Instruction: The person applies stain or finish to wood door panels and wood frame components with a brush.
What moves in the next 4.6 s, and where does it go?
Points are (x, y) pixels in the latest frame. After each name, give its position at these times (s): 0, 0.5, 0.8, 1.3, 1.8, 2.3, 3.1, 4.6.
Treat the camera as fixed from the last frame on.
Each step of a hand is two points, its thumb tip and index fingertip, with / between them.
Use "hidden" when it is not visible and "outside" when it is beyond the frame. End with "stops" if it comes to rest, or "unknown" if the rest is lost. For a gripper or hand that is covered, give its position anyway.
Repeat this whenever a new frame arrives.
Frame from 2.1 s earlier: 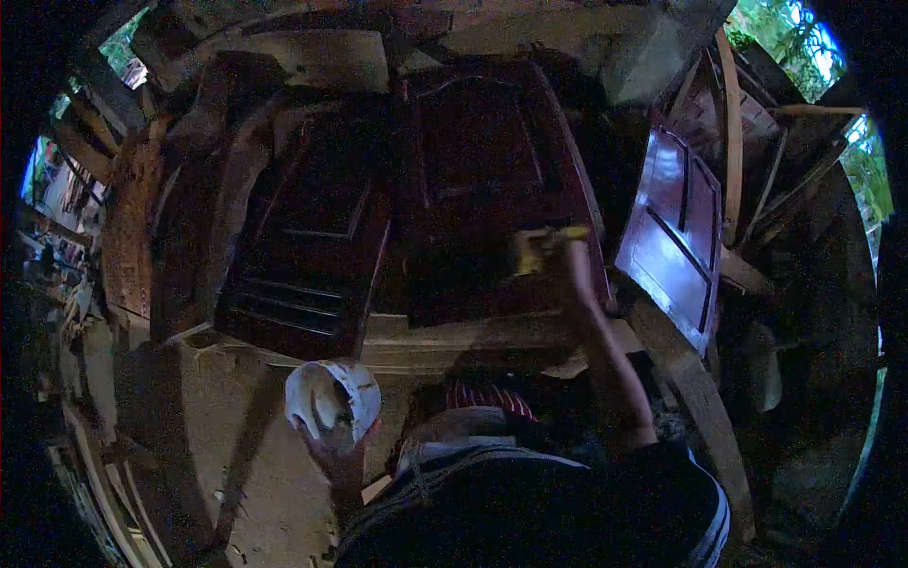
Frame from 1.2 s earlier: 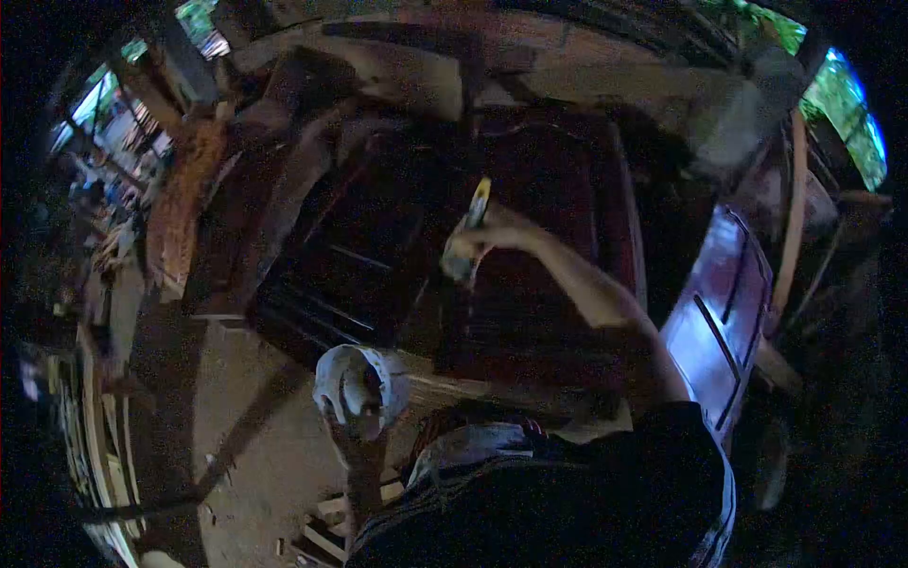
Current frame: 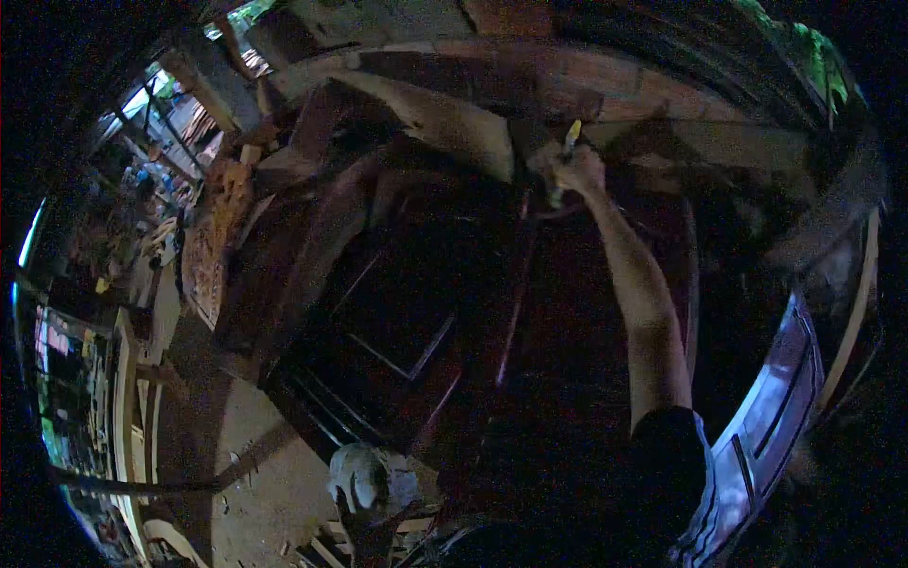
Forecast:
white plastic cup: (373, 483) (385, 471) (382, 467) (392, 449) (389, 456) (383, 456) (384, 463) (386, 456)
yellow-handled paintbrush: (562, 168) (702, 188) (682, 251) (649, 520) (665, 340) (563, 316) (532, 367) (524, 354)
left hand: (404, 490)/(384, 469) (409, 481)/(393, 458) (408, 494)/(385, 469) (348, 452)/(380, 436) (333, 471)/(366, 451) (352, 470)/(359, 458) (415, 483)/(394, 454) (353, 470)/(376, 440)
right hand: (555, 168)/(565, 166) (694, 185)/(702, 186) (677, 254)/(674, 246) (633, 525)/(640, 498) (655, 343)/(665, 345) (548, 322)/(551, 316) (525, 372)/(523, 362) (533, 368)/(541, 360)

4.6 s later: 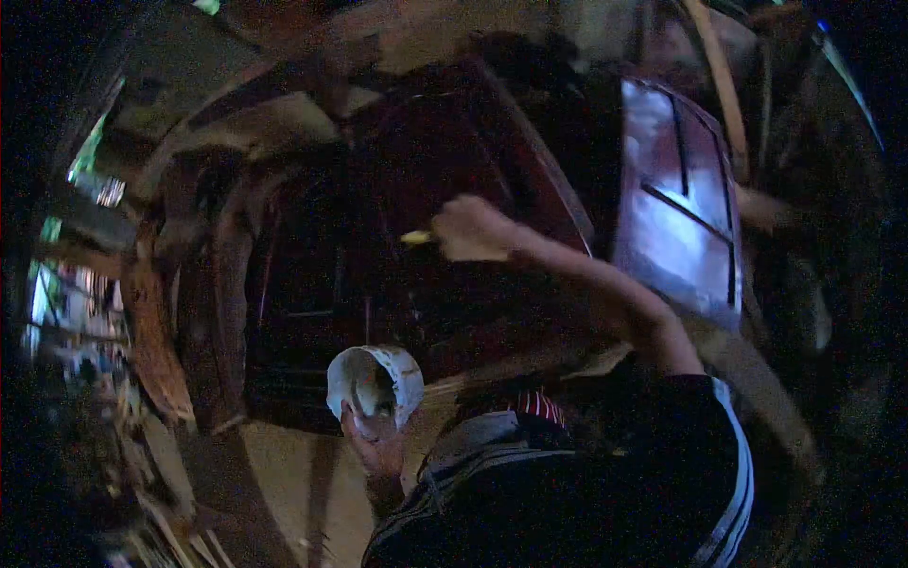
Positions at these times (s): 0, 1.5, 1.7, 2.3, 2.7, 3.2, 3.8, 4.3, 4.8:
white plastic cup: (375, 388) (415, 356) (393, 391) (416, 400) (482, 381) (489, 393) (493, 390) (486, 378) (483, 368)
yellow-handled paintbrush: (430, 237) (399, 387) (531, 325) (540, 272) (483, 209) (507, 100) (582, 102) (617, 136) (645, 333)
left hand: (350, 411)/(362, 385) (397, 366)/(390, 337) (369, 392)/(369, 375) (393, 430)/(398, 396) (455, 408)/(449, 381) (458, 424)/(459, 402) (463, 417)/(467, 398) (462, 403)/(469, 383) (458, 386)/(465, 368)
right hand: (443, 242)/(447, 233) (404, 394)/(397, 382) (527, 339)/(538, 322) (537, 279)/(533, 269) (489, 197)/(481, 193) (511, 87)/(502, 91) (574, 93)/(576, 94) (624, 140)/(623, 129) (656, 342)/(645, 329)

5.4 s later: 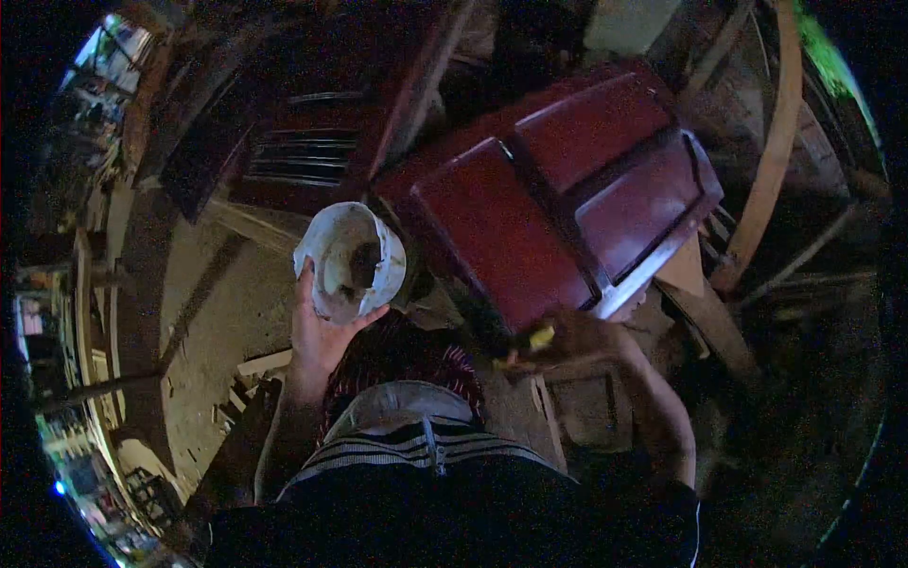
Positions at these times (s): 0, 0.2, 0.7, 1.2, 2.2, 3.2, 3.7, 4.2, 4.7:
white plastic cup: (350, 261) (352, 267) (361, 270) (365, 267) (362, 266) (357, 263) (362, 268) (379, 268) (312, 261)
yellow-handled paintbrush: (525, 348) (481, 216) (587, 298) (529, 137) (703, 156) (641, 115) (608, 113) (542, 159) (486, 239)
left hand: (303, 265)/(336, 252) (311, 281)/(338, 263) (324, 282)/(350, 267) (327, 274)/(357, 262) (319, 271)/(348, 258) (318, 262)/(339, 250) (343, 263)/(372, 246) (372, 297)/(352, 261) (289, 266)/(293, 254)
right hand: (541, 360)/(523, 330) (491, 232)/(474, 226) (590, 293)/(574, 287) (534, 141)/(524, 133) (721, 147)/(707, 142) (644, 115)/(641, 109) (610, 120)/(614, 107) (557, 179)/(558, 168) (491, 237)/(496, 224)

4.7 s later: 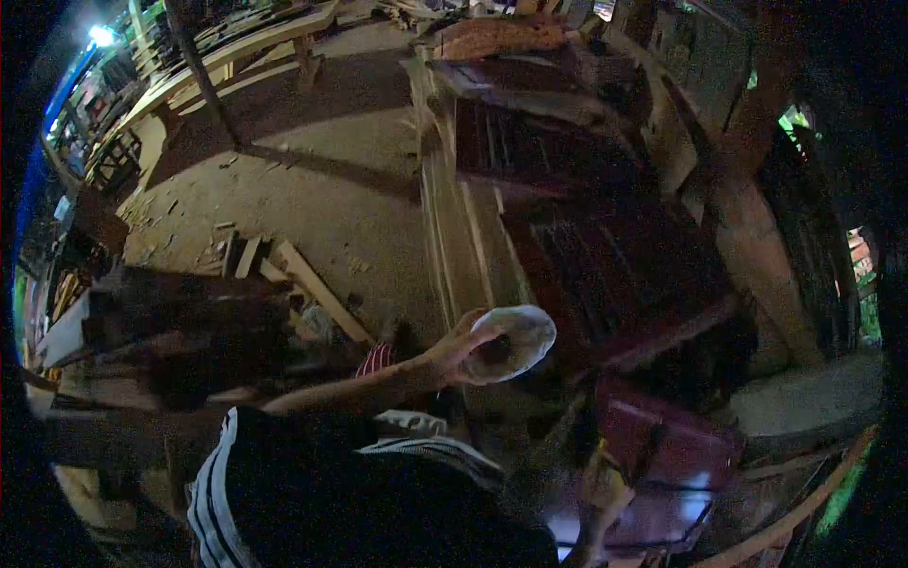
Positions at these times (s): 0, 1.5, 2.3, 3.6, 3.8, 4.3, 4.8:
white plastic cup: (508, 344) (281, 117) (241, 237) (271, 171) (270, 175) (281, 192) (212, 201)
yellow-handled paintbrush: (597, 466) (319, 110) (165, 160) (149, 214) (155, 213) (116, 223) (100, 230)
left hand: (499, 328)/(493, 310) (277, 113)/(262, 136) (235, 241)/(232, 260) (276, 154)/(277, 182) (275, 159)/(277, 186) (291, 178)/(288, 201) (215, 199)/(199, 218)
right hand: (602, 468)/(613, 465) (324, 112)/(306, 114) (166, 145)/(165, 159) (159, 206)/(152, 213) (161, 207)/(153, 212) (119, 213)/(116, 223) (104, 223)/(99, 233)

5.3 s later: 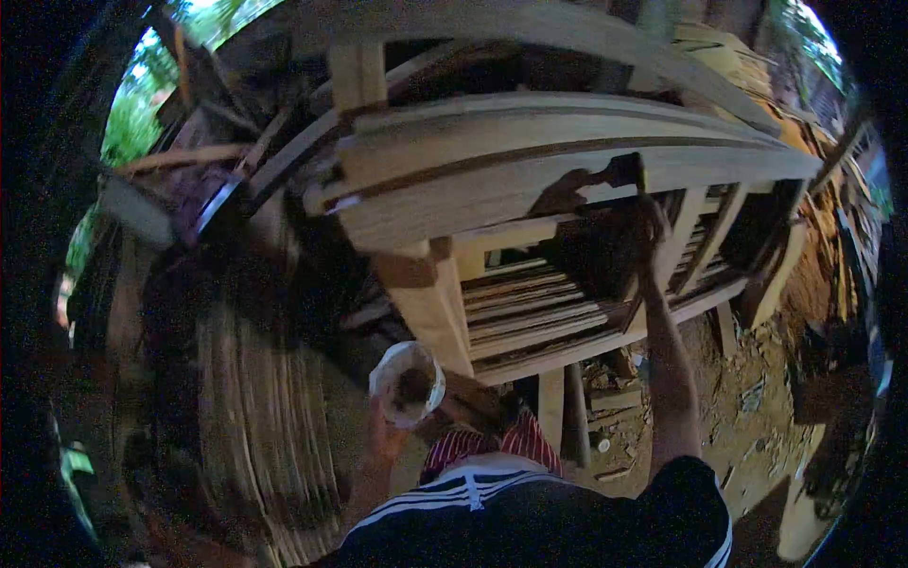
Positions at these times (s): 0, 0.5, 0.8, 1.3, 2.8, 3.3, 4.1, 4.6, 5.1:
white plastic cup: (407, 383) (354, 432) (338, 480) (350, 466) (687, 446) (635, 409) (714, 325) (709, 335) (702, 354)
yellow-handled paintbrush: (643, 192) (412, 272) (445, 366) (403, 303) (719, 456) (741, 253) (778, 175) (783, 181) (695, 223)
left hand: (373, 392)/(391, 377) (330, 439)/(348, 422) (321, 483)/(337, 470) (324, 467)/(343, 454) (683, 458)/(667, 440) (631, 422)/(626, 410) (717, 326)/(704, 318) (710, 345)/(701, 336) (705, 359)/(694, 351)
right hand: (648, 214)/(641, 203) (425, 323)/(405, 305) (447, 390)/(440, 375) (412, 329)/(398, 307) (728, 466)/(729, 451) (746, 266)/(745, 251) (784, 184)/(781, 179) (786, 192)/(784, 186) (703, 249)/(696, 232)

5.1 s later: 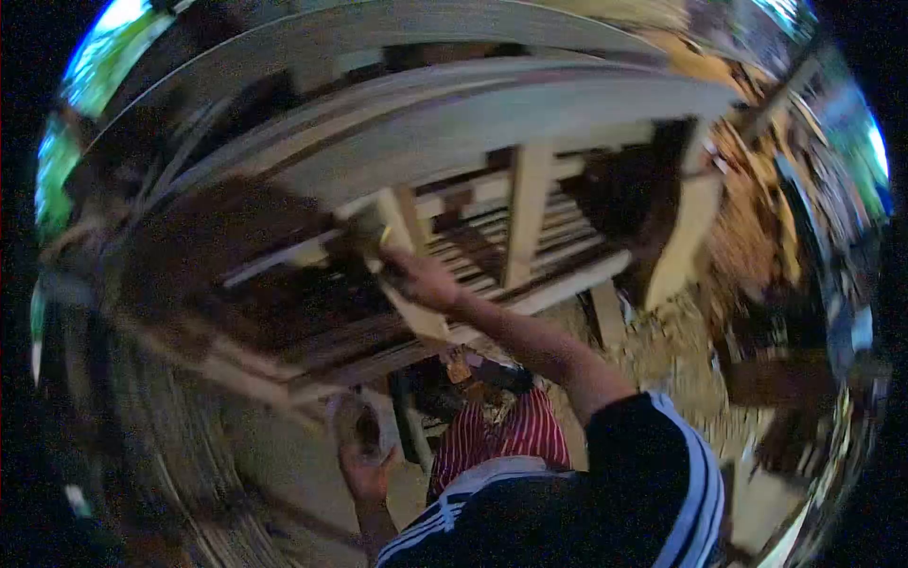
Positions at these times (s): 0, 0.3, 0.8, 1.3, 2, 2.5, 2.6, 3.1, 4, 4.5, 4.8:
white plastic cup: (356, 425) (359, 414) (545, 355) (695, 387) (700, 348) (702, 343) (701, 339) (705, 335) (696, 332) (700, 337) (709, 335)
yellow-handled paintbrush: (377, 243) (422, 324) (620, 395) (714, 415) (704, 362) (706, 358) (708, 354) (713, 353) (720, 357) (708, 358) (715, 349)
left hand: (342, 435)/(353, 417) (340, 420)/(353, 406) (517, 358)/(518, 328) (685, 393)/(687, 371) (700, 342)/(699, 335) (704, 335)/(704, 328) (703, 333)/(704, 332) (705, 329)/(706, 318) (694, 327)/(690, 305) (698, 331)/(700, 313) (709, 328)/(712, 324)
right hand: (391, 277)/(387, 253) (427, 341)/(417, 327) (615, 409)/(615, 391) (713, 413)/(715, 407) (832, 443)/(838, 451) (849, 423)/(854, 428) (833, 407)/(843, 406) (727, 380)/(743, 357) (718, 358)/(718, 352) (850, 437)/(847, 441) (817, 393)/(819, 374)

